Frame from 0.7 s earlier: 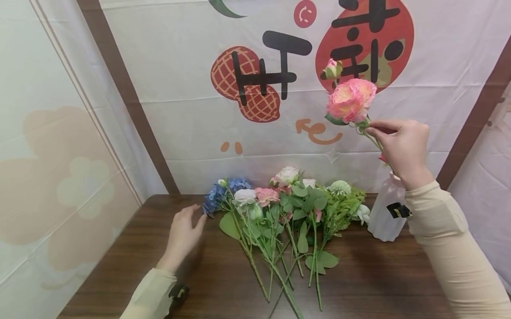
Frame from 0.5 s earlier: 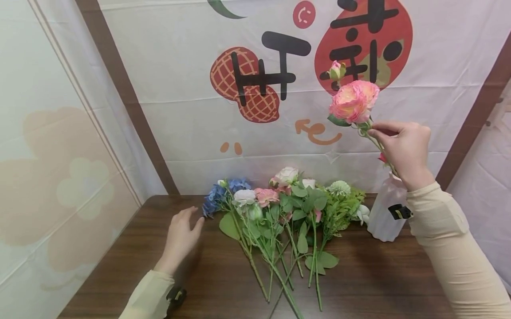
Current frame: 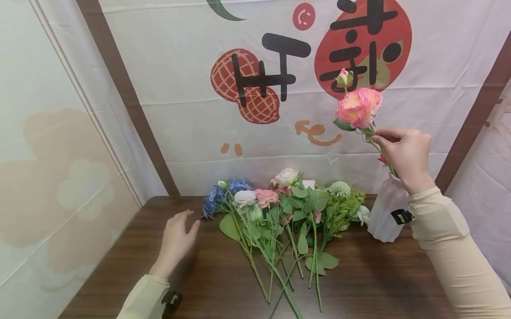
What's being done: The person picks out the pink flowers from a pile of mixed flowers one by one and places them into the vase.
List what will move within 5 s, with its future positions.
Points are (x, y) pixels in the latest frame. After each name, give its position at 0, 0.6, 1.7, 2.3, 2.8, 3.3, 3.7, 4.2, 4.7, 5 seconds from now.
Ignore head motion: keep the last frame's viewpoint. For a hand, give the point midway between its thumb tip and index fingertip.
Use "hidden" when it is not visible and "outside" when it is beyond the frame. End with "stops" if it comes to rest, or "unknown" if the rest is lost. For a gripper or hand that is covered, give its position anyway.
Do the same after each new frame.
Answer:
pink peony stem with bud: (363, 121) (367, 129) (378, 140) (382, 143) (382, 144) (380, 144) (378, 143) (380, 142) stops
right hand: (361, 134) (367, 143) (379, 157) (382, 161) (381, 163) (378, 158) (372, 156) (377, 154) stops

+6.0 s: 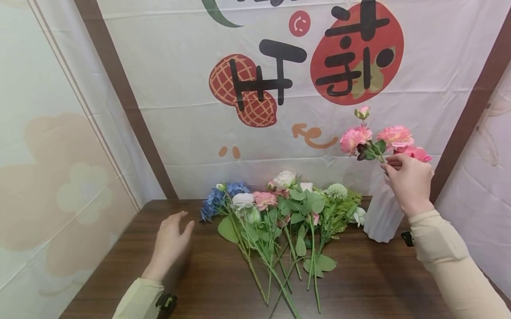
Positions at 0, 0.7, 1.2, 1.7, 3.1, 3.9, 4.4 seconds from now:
left hand: (180, 216) (200, 205) (215, 198) (225, 195) (255, 199) (257, 216) (259, 221)
right hand: (373, 161) (370, 155) (352, 160) (336, 168) (309, 186) (300, 192) (292, 202)

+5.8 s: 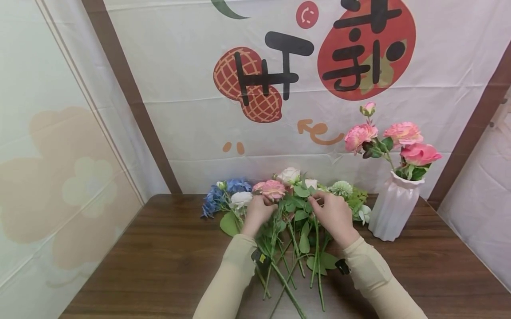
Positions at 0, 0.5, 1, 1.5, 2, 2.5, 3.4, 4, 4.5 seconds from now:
pink peony stem with bud: (275, 198) (275, 193) (275, 187) (272, 180) (267, 171) (266, 163) (273, 158) stops
left hand: (264, 207) (261, 199) (260, 193) (256, 187) (250, 180) (247, 175) (257, 177) (259, 177) (263, 176)
right hand: (297, 198) (298, 198) (299, 197) (301, 195) (301, 194) (302, 190) (292, 181) (280, 190) (276, 195)

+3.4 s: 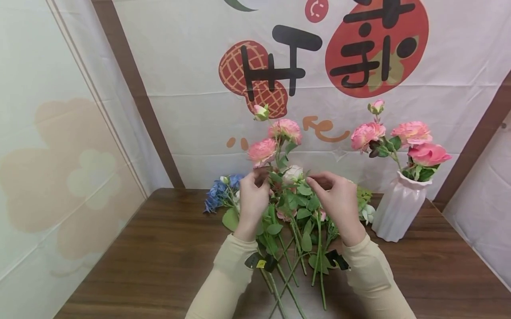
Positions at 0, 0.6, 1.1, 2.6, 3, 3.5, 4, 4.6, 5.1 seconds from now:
pink peony stem with bud: (277, 155) (276, 155) (279, 158) (295, 151) (306, 146) (323, 137) (325, 127) (340, 114) (361, 105)
left hand: (260, 173) (263, 174) (267, 172) (259, 179) (244, 184) (229, 190) (216, 198) (193, 200) (181, 204)
right hand: (296, 179) (283, 187) (280, 192) (298, 183) (311, 178) (333, 167) (341, 154) (352, 139) (364, 135)

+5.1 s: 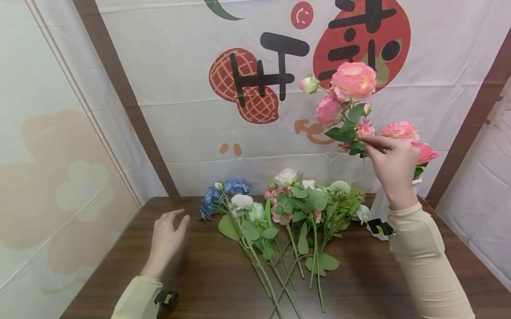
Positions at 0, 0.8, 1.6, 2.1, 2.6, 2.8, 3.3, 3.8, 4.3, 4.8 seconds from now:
pink peony stem with bud: (349, 108) (396, 104) (408, 117) (413, 117) (414, 120) (414, 121) (413, 124) (413, 128) (414, 130) (415, 133)
left hand: (175, 213) (174, 212) (170, 216) (167, 216) stops
right hand: (353, 137) (380, 138) (385, 148) (390, 149) (395, 152) (395, 154) (397, 156) (403, 160) (402, 166) (401, 171)

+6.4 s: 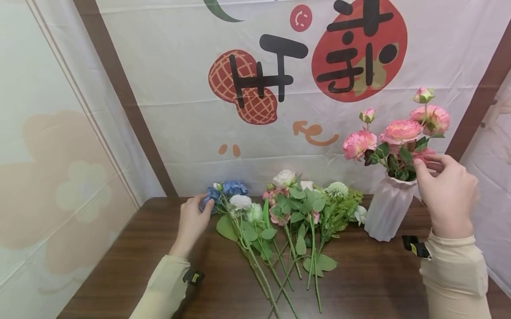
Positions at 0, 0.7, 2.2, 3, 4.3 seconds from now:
left hand: (201, 197) (223, 189) (267, 198) (275, 212) (262, 216)
right hand: (411, 156) (375, 157) (304, 184) stops

